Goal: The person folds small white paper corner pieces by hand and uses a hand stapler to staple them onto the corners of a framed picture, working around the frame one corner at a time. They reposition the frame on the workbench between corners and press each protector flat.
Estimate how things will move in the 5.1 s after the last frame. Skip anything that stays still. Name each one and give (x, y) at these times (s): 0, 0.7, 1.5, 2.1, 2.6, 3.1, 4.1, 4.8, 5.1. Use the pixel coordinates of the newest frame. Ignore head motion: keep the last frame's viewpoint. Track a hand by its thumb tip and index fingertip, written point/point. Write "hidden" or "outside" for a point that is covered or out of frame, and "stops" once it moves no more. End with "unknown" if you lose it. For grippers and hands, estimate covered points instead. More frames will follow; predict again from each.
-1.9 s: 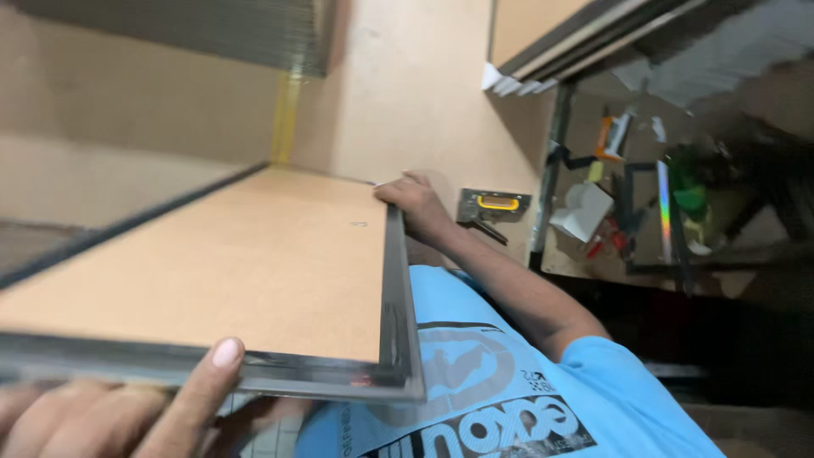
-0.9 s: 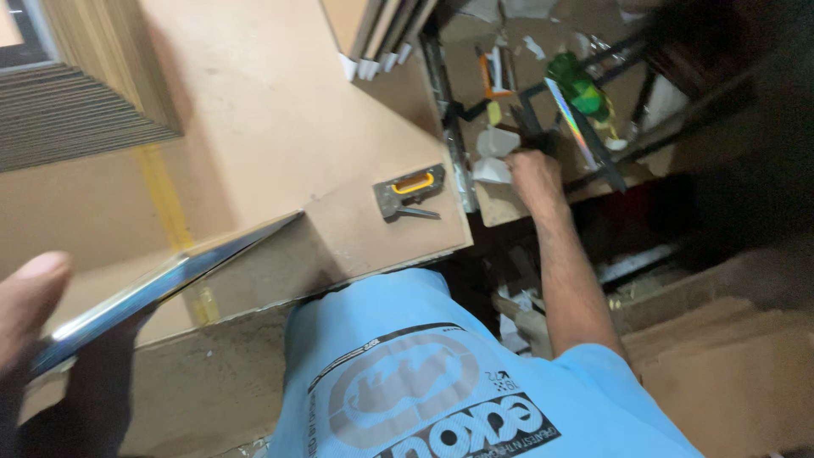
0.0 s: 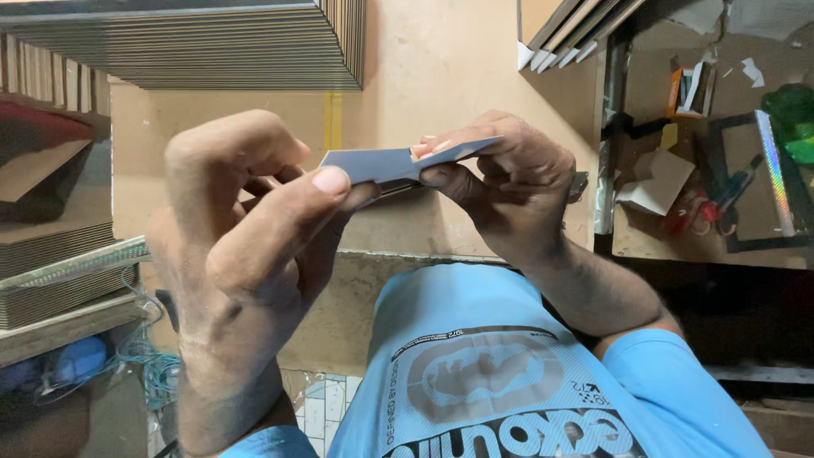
black-edged calligraphy picture frame: (127, 252) (191, 318) (337, 222) (364, 235) (364, 234) (365, 228) (438, 182) (324, 157) (323, 156)
metal staple gun with yellow grip: (579, 186) (579, 186) (529, 196) (498, 222) (465, 236) (522, 195) (586, 151) stops
white paper corner piece: (401, 162) (419, 230) (467, 222) (462, 220) (458, 219) (460, 219) (508, 177) hidden hidden
white paper corner piece: hidden hidden hidden hidden hidden hidden (672, 171) (498, 147) (466, 146)
left hand: (366, 192)/(319, 164) (422, 259)/(397, 230) (476, 235)/(474, 241) (473, 233)/(460, 223) (469, 232)/(458, 223) (334, 245)/(296, 248) (437, 185)/(409, 170) (469, 166)/(462, 129) (462, 154)/(457, 108)
right hand: (432, 175)/(445, 154) (414, 210)/(425, 225) (517, 215)/(520, 179) (510, 226)/(529, 217) (472, 236)/(497, 226) (498, 227)/(499, 205) (657, 208)/(669, 192) (521, 169)/(527, 162) (482, 170)/(492, 164)

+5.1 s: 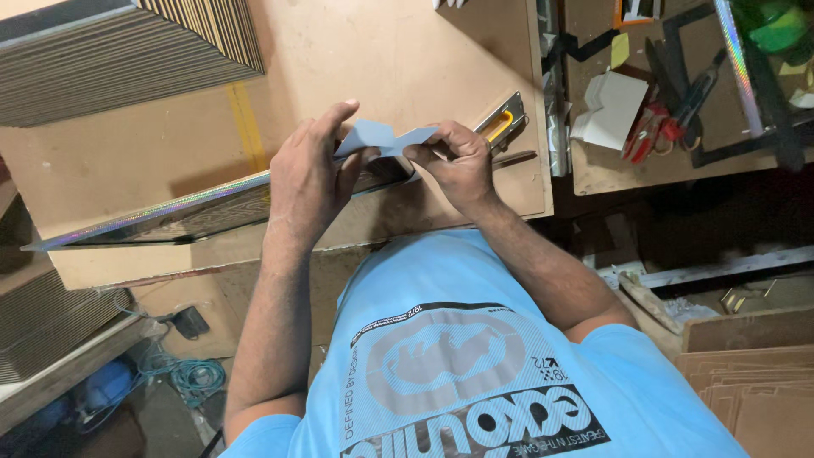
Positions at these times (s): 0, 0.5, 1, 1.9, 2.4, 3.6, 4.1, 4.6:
black-edged calligraphy picture frame: (216, 207) (220, 205) (230, 225) (311, 204) (320, 209) (238, 285) hidden hidden
metal staple gun with yellow grip: (501, 129) (501, 129) (501, 129) (525, 161) (491, 155) (513, 141) stops
white paper corner piece: (382, 139) (395, 140) (417, 166) (466, 142) (473, 134) (382, 149) hidden hidden
left hand: (375, 155)/(350, 110) (372, 153)/(362, 136) (407, 178)/(401, 152) (476, 164)/(461, 152) (481, 155)/(467, 140) (146, 353)/(152, 331) unknown
right hand: (411, 153)/(419, 145) (408, 157)/(415, 137) (398, 162)/(388, 148) (530, 174)/(553, 170) (496, 168)/(528, 165) (403, 167)/(388, 161) (576, 128)/(622, 67) (650, 86)/(641, 83)

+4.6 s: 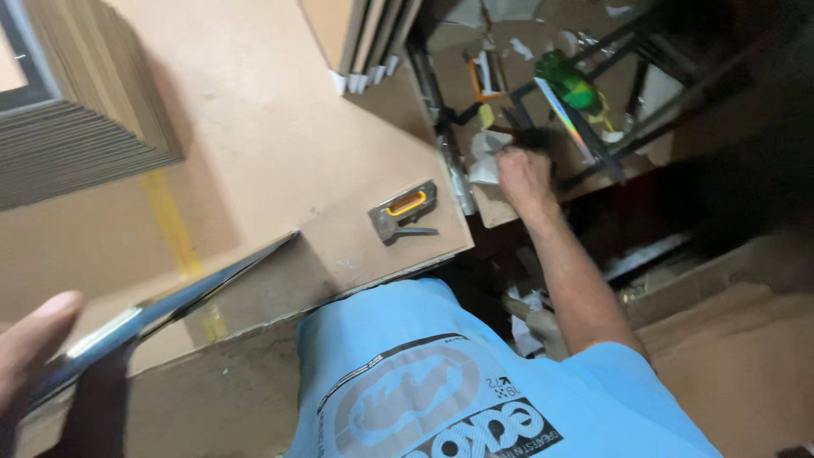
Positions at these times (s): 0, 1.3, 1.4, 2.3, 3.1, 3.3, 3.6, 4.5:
black-edged calligraphy picture frame: hidden outside outside (225, 298) (262, 285) (262, 286) (256, 277) (221, 384)
metal staple gun with yellow grip: (406, 211) (406, 211) (402, 212) (383, 215) (386, 225) (385, 222) (384, 213) (421, 174)
white paper corner piece: hidden hidden hidden (63, 362) hidden hidden hidden outside
white paper corner piece: (490, 146) (150, 329) (150, 340) (338, 259) (340, 258) (338, 258) (338, 259) outside
right hand: (497, 157)/(490, 155) (236, 273)/(228, 257) (203, 269)/(229, 281) (381, 235)/(365, 207) (390, 240)/(399, 217) (389, 244)/(400, 219) (382, 235)/(396, 212) (275, 296)/(252, 298)

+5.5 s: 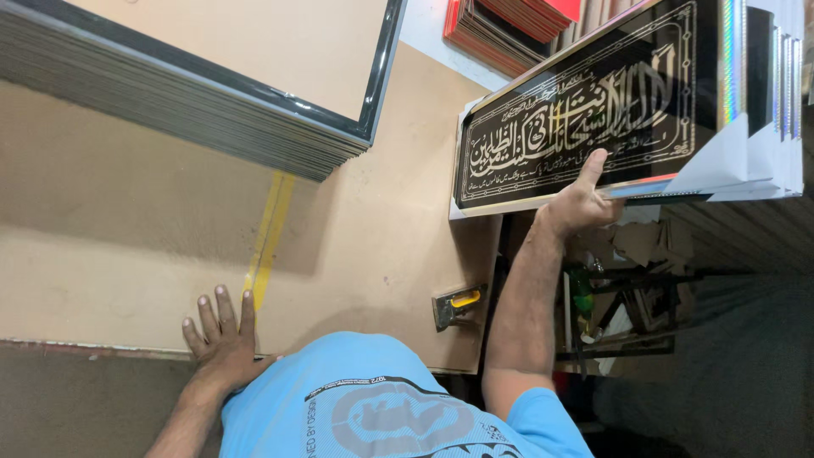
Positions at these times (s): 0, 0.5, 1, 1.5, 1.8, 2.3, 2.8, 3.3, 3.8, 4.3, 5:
black-edged calligraphy picture frame: (585, 121) (602, 133) (502, 195) stops
black-edged picture frame with brown backing: (242, 45) (242, 45) outside (166, 23) (228, 164) (253, 267) (278, 313) (306, 332) (312, 325) (307, 324) (296, 339)
white paper corner piece: (716, 162) (743, 155) (725, 171) hidden hidden hidden hidden hidden hidden hidden hidden
white paper corner piece: hidden hidden hidden hidden hidden (604, 356) (555, 324) (568, 324) (515, 337) (514, 333) (508, 343)
left hand: (285, 360)/(246, 286) (282, 358)/(242, 294) (285, 361)/(239, 283) (255, 301)/(199, 256) (201, 261)/(179, 249) (278, 326)/(295, 304) (290, 332)/(293, 314) (441, 333)/(454, 324) (455, 328)/(470, 304) (445, 317)/(465, 312) (457, 340)/(459, 322)
right hand: (604, 156)/(606, 157) (595, 168)/(633, 180) (345, 147)/(363, 118) (317, 250)/(318, 247) (393, 372)/(403, 375) (491, 358)/(523, 342) (526, 340)/(530, 324) (548, 331)/(549, 329) (444, 320)/(451, 315) (441, 318)/(447, 314) (444, 312)/(436, 316)

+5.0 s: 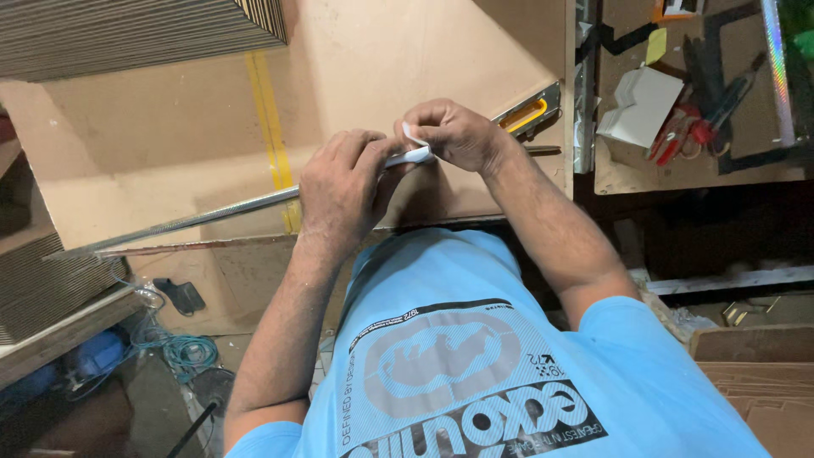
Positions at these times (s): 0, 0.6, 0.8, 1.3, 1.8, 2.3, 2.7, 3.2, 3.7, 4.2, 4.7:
black-edged picture frame with brown backing: (229, 210) (282, 202) (264, 190) (253, 207) (253, 211) (269, 200) (219, 295) (257, 284) (354, 255) outside outside
metal staple gun with yellow grip: (528, 117) (518, 128) (504, 149) (443, 157) (431, 162) (471, 135) (505, 136) stops
white paper corner piece: (413, 149) (403, 137) (390, 142) (372, 146) (364, 154) (374, 156) (348, 148) (427, 150) hidden hidden hidden
white paper corner piece: hidden hidden hidden hidden hidden hidden hidden hidden (679, 82) (381, 200) (292, 219)
left hand: (409, 168)/(396, 144) (415, 162)/(411, 154) (424, 153)/(413, 161) (407, 164)/(393, 148) (402, 166)/(388, 146) (215, 256)/(196, 254) (128, 387)/(113, 364) unknown
right hand: (412, 137)/(414, 146) (502, 170)/(505, 121) (499, 173)/(504, 150) (434, 171)/(450, 165) (404, 173)/(428, 164) (419, 172)/(425, 144) (398, 168)/(385, 161) (608, 136)/(634, 85) (678, 106)/(672, 99) (463, 185)/(474, 151) (399, 207)/(400, 177)

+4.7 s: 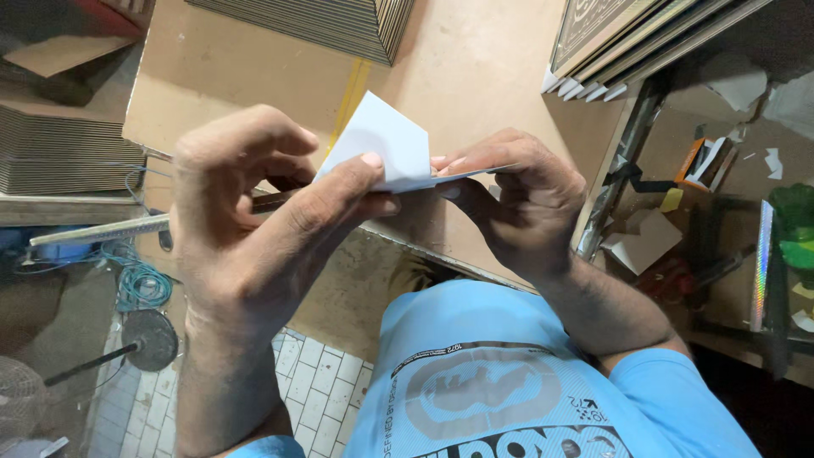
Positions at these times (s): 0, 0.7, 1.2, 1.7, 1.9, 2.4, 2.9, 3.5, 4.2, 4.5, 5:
black-edged picture frame with brown backing: (146, 225) (297, 270) (380, 253) (341, 197) (356, 199) (358, 199) (354, 193) (336, 190) (417, 169) (365, 151) (332, 109)
metal staple gun with yellow grip: (528, 211) (528, 211) (528, 211) (493, 206) (517, 218) (493, 213) (504, 212) (563, 204) stops
white paper corner piece: hidden (421, 145) (374, 129) hidden hidden hidden hidden hidden hidden hidden hidden
white paper corner piece: (388, 153) (431, 301) (517, 265) (446, 200) (451, 197) (450, 199) (442, 199) (448, 189) (490, 187) hidden hidden
white paper corner piece: hidden hidden hidden hidden hidden hidden hidden hidden (658, 236) (658, 233) (489, 146)
left hand: (390, 199)/(368, 165) (388, 331)/(410, 293) (507, 308)/(500, 272) (457, 218)/(453, 222) (458, 209)/(454, 212) (458, 215)/(447, 205) (446, 207)/(431, 191) (319, 206)/(284, 193) (408, 161)/(391, 156) (460, 185)/(469, 167) (472, 159)/(480, 111)
right hand: (444, 192)/(458, 169) (400, 229)/(407, 238) (467, 163)/(433, 160) (491, 235)/(495, 199) (515, 239)/(520, 217) (476, 224)/(500, 219) (474, 218)/(498, 213) (459, 215)/(447, 194) (632, 263)/(655, 242) (665, 247)/(670, 242) (500, 176)/(507, 168)

